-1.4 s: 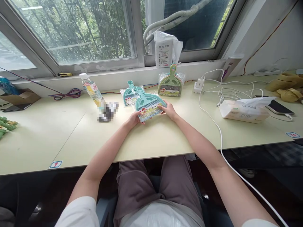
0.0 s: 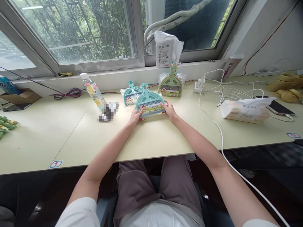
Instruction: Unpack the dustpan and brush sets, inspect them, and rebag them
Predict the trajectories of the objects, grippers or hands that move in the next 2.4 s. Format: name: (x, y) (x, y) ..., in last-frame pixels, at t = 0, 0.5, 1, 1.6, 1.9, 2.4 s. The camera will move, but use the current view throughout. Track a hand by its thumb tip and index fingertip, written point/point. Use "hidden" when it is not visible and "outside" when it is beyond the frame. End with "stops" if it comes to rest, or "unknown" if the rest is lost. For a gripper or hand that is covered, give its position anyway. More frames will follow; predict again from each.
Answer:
teal dustpan and brush set in clear bag: (150, 103) (150, 102) (152, 100) (152, 101) (147, 101) (136, 97)
left hand: (144, 110)/(142, 107) (143, 110)/(141, 105) (130, 107)/(129, 102) (127, 104)/(127, 100) (126, 104)/(126, 100) (122, 104)/(121, 98)
right hand: (159, 103)/(160, 101) (156, 107)/(158, 105) (158, 104)/(160, 103) (157, 105)/(160, 103) (152, 104)/(154, 103) (142, 98)/(145, 96)

